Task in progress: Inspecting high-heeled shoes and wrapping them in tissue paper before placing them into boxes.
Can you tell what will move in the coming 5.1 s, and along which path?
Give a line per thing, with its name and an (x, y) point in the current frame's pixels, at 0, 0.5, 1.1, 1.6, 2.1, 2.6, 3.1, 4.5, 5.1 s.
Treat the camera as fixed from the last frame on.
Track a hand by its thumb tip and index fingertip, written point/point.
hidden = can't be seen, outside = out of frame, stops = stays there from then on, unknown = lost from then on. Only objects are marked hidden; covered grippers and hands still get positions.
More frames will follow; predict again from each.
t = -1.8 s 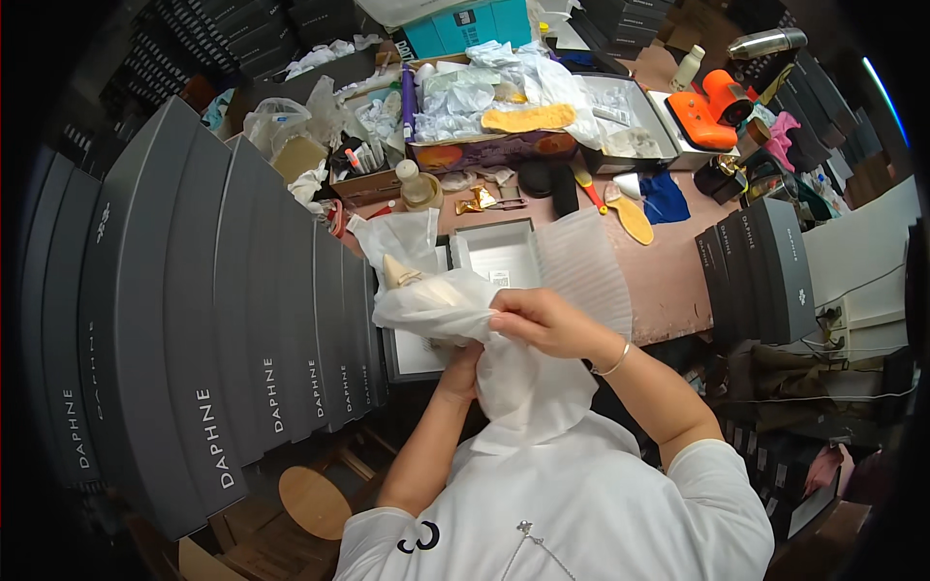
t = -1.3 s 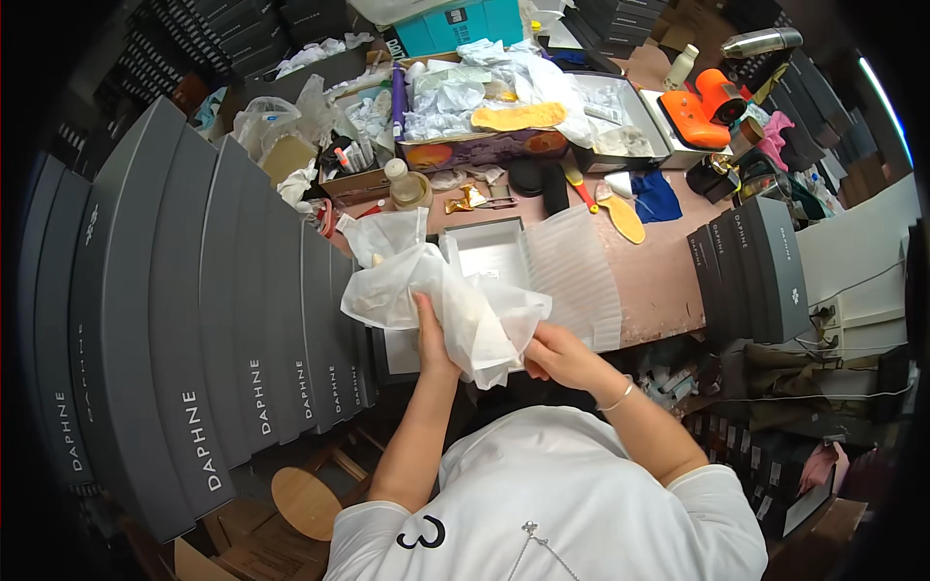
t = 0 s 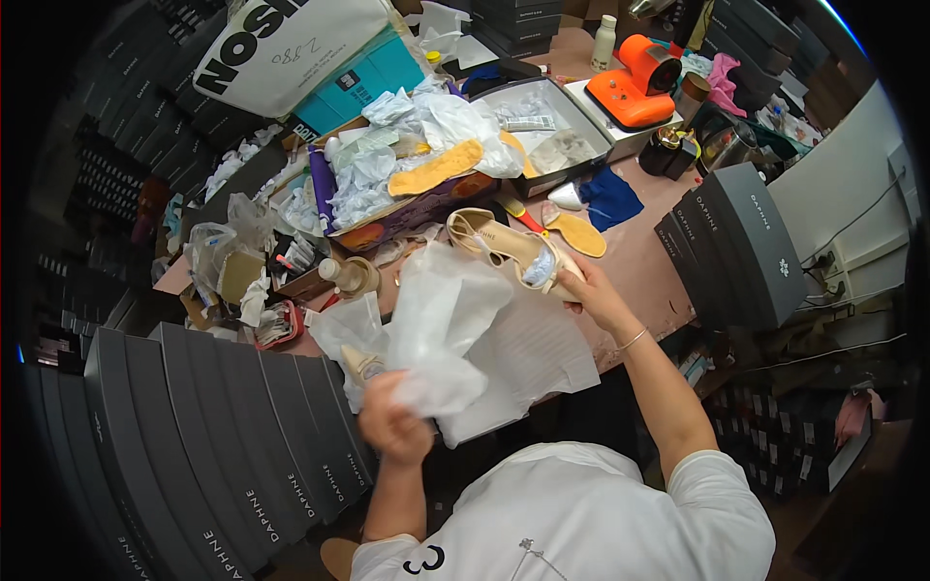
beige high-heeled shoe: (520, 256) (468, 431) (440, 424) (434, 413) (435, 419) (448, 426) (441, 415) (457, 437) (433, 428)
crumpled bluish paper wad: (539, 267) (470, 394) (422, 401) (462, 348) stops
white toe shaper insert: hidden hidden hidden (407, 394) (409, 406) hidden hidden (438, 369) (438, 369)
left hand: (406, 406)/(408, 388) (428, 396)/(471, 397) (396, 421)/(430, 405) (391, 407)/(429, 394) (399, 411)/(433, 394) (407, 411)/(439, 392) (394, 408)/(428, 382) (412, 429)/(444, 407) (390, 432)/(408, 401)
right hand: (553, 275)/(545, 262) (464, 367)/(453, 342) (439, 398)/(436, 383) (460, 356)/(457, 346) (445, 402)/(440, 393) (434, 398)/(424, 390) (428, 387)/(420, 381) (452, 421)/(441, 412) (388, 420)/(400, 408)

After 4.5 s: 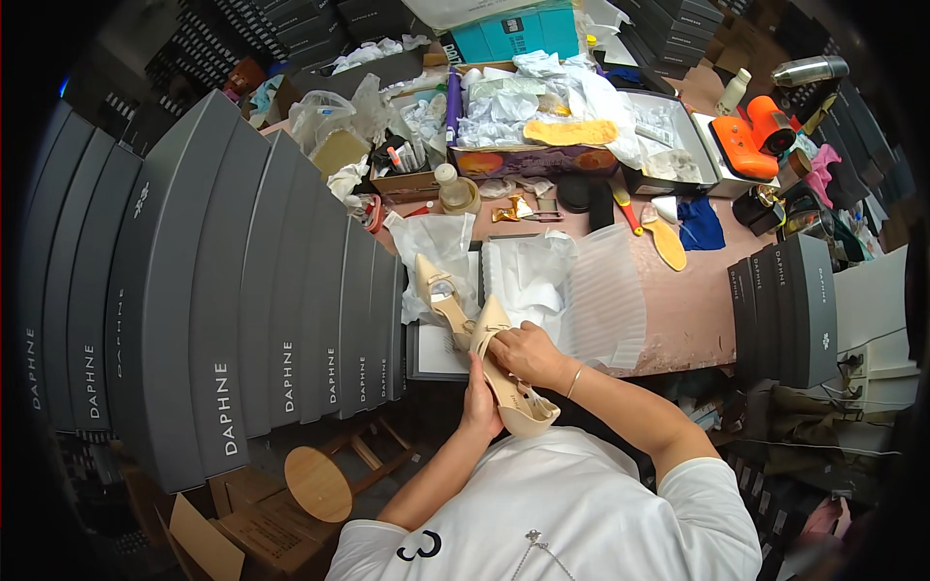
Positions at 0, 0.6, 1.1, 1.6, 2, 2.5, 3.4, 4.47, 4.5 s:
beige high-heeled shoe: (504, 378) (488, 360) (478, 410) (501, 409) (508, 422) (503, 407) (494, 375) (495, 368) (501, 369)
white toe shaper insert: (541, 298) (541, 298) (541, 298) (541, 298) (541, 298) (541, 298) (531, 286) (485, 346) (490, 352)
left hand: (468, 352)/(504, 345) (450, 345)/(472, 325) (444, 331)/(453, 332) (475, 323)/(483, 318) (478, 332)/(489, 326) (464, 326)/(486, 324) (461, 367)/(501, 356) (472, 350)/(500, 346) (476, 355)/(501, 350)
right hand: (505, 362)/(499, 348) (450, 334)/(459, 330) (433, 392)/(450, 392) (480, 363)/(490, 347) (484, 376)/(486, 354) (504, 410)/(496, 391) (555, 299)/(549, 285) (514, 363)/(504, 350) (509, 360)/(496, 345)

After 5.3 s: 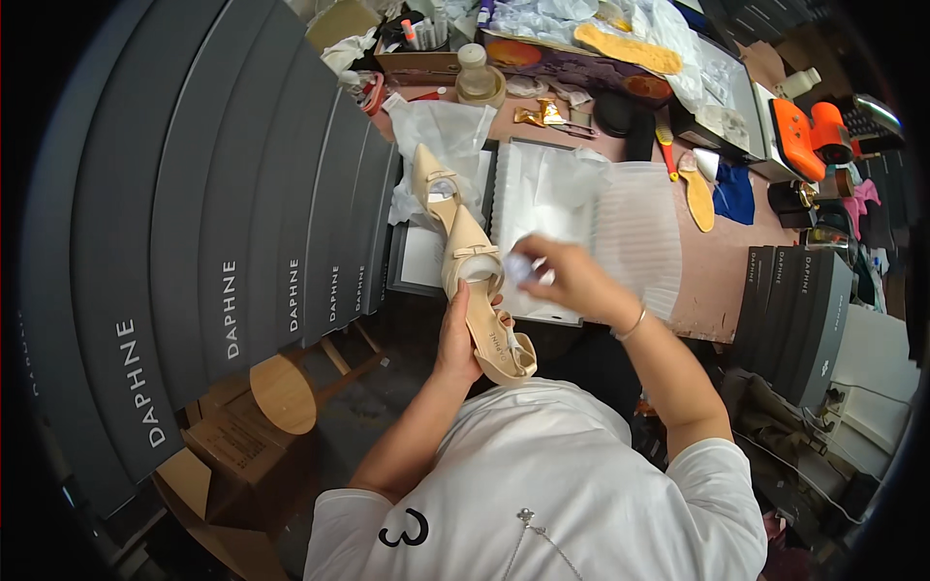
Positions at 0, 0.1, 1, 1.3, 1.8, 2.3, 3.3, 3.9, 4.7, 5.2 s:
beige high-heeled shoe: (482, 302) (493, 299) (555, 257) (534, 254) (551, 260) (529, 275) (593, 290) (656, 239) (651, 252) (651, 252)
beige high-heeled shoe: (439, 190) (439, 190) (439, 190) (446, 213) (453, 229) (469, 244) (558, 284) (597, 254) (634, 271) (697, 331)
white tissue shoe bag: (439, 153) (439, 153) (439, 153) (439, 153) (439, 153) (439, 153) (439, 153) (439, 153) (460, 169) (588, 158)
crumpled bluish paper wad: (519, 269) (496, 282) (563, 225) (544, 228) (545, 235) (547, 247) hidden hidden hidden hidden
left hand: (460, 282)/(490, 281) (469, 277)/(501, 276) (468, 242)/(475, 234) (436, 235)/(439, 223) (457, 256)/(453, 229) (433, 278)/(428, 232) (543, 251)/(555, 263) (598, 257)/(600, 257) (449, 123)/(447, 134) (577, 220)/(556, 215)
right hand: (530, 275)/(521, 247) (507, 306)/(502, 279) (557, 234)/(568, 183) (551, 258)/(546, 227) (540, 295)/(559, 254) (541, 311)/(524, 283) (617, 277)/(585, 279) (656, 236)/(663, 229) (655, 333)/(614, 273) (711, 409)/(675, 322)

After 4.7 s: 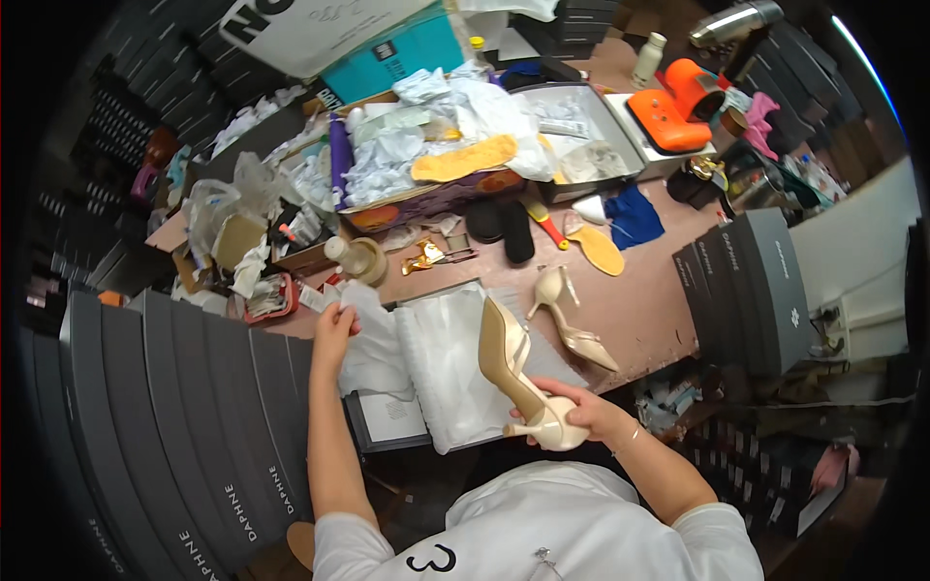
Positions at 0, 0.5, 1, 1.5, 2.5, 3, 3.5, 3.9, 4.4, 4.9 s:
beige high-heeled shoe: (567, 322) (567, 322) (567, 322) (567, 322) (564, 322) (550, 342) (575, 374) (579, 387) (522, 431) (517, 424)
beige high-heeled shoe: (523, 381) (589, 419) (508, 417) (522, 386) (633, 287) stops
white tissue shoe bag: (453, 363) (453, 363) (453, 363) (453, 363) (453, 363) (453, 363) (453, 363) (462, 362) (471, 330) (460, 348)
white tissue shoe bag: (372, 341) (439, 312) (440, 329) (482, 350) (638, 317) stops
left hand: (346, 307)/(350, 316) (455, 366)/(435, 371) (406, 406)/(409, 382) (453, 420)/(460, 407) (483, 332)/(478, 323) (565, 404)/(559, 372) (473, 347)/(462, 318) (445, 318)/(441, 309) (444, 395)/(427, 405) (450, 406)/(454, 388)
right hand: (568, 419)/(520, 380) (644, 462)/(577, 405) (521, 446)/(503, 403) (520, 411)/(503, 389) (589, 379)/(594, 349) (614, 421)/(601, 385) (634, 430)/(590, 396) (644, 430)/(598, 407) (612, 448)/(550, 437) (589, 428)/(537, 431)

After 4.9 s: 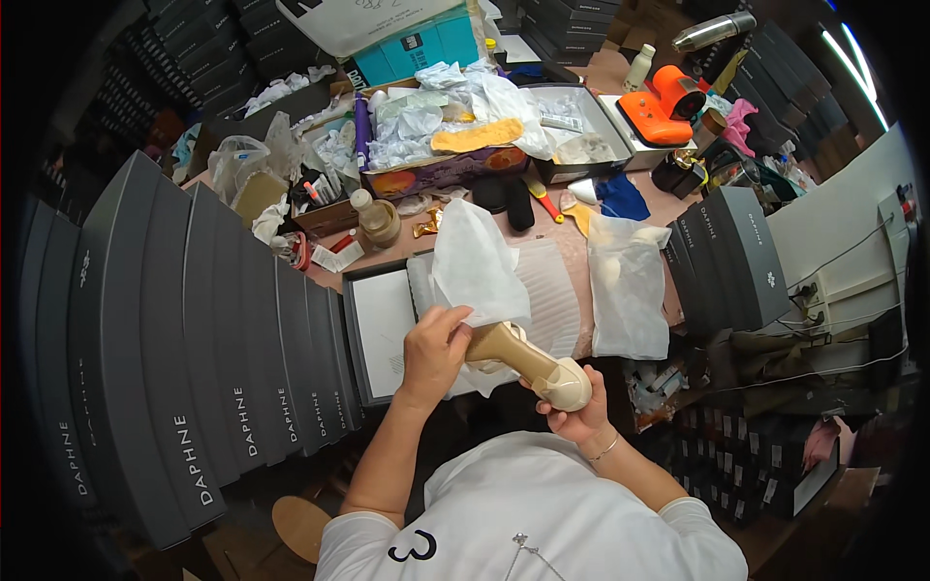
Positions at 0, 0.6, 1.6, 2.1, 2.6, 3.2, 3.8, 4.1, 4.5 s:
beige high-heeled shoe: (523, 360) (518, 323) (590, 323) (572, 260) (461, 341) (454, 325) hidden hidden hidden
white tissue shoe bag: (477, 276) (521, 332) (581, 320) (542, 289) (469, 340) (462, 330) hidden hidden hidden
white ribbed foam sheet: (545, 293) (545, 293) (545, 293) (477, 333) (528, 287) (528, 287) (482, 303) (499, 300) (482, 321)
small desiccant packets and label: hidden (456, 320) (458, 312) (463, 301) (468, 291) (471, 288) hidden hidden hidden
left hand: (465, 330)/(469, 313) (540, 442)/(566, 425) (470, 356)/(472, 337) (451, 288)/(446, 279) (437, 392)/(450, 397) (418, 389)/(428, 387) (441, 392)/(436, 371) (476, 350)/(468, 329) (461, 352)/(469, 311)
right hand: (590, 361)/(542, 364) (508, 335)/(497, 314) (606, 308)/(597, 300) (562, 315)/(551, 296) (465, 332)/(468, 323) (466, 368)/(475, 352) (474, 365)/(468, 346) (639, 347)/(651, 316) (664, 341)/(669, 328)

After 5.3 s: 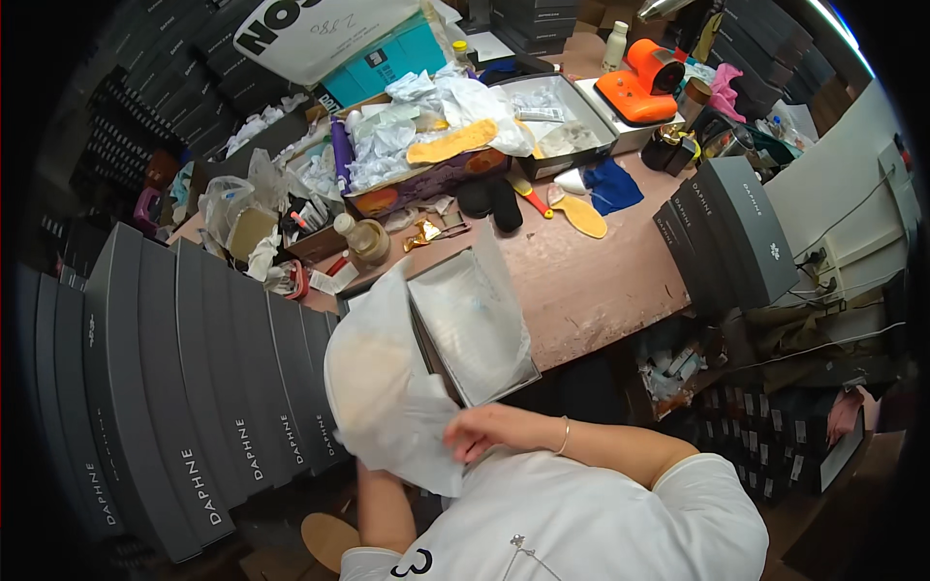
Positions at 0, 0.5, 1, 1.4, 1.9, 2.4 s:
beige high-heeled shoe: (372, 370) (460, 303) (461, 307) (461, 307) hidden hidden
white tissue shoe bag: (389, 389) (461, 306) (465, 318) (465, 318) hidden hidden
gray shoebox with white interior: (474, 328) (474, 328) (474, 328) (474, 328) (466, 337) (636, 269)
gray DAPHNE shoebox lid: (363, 302) (363, 302) (363, 302) (388, 333) (468, 326) (644, 263)
left hand: (394, 380)/(386, 346) (483, 330)/(473, 319) (442, 357)/(420, 342) (415, 397)/(417, 389) (433, 357)/(439, 356) (557, 354)/(559, 302)
right hand: (464, 437)/(448, 444) (478, 347)/(492, 311) (523, 324)/(534, 291) (480, 365)/(475, 329) (484, 319)/(494, 312) (695, 287)/(679, 248)

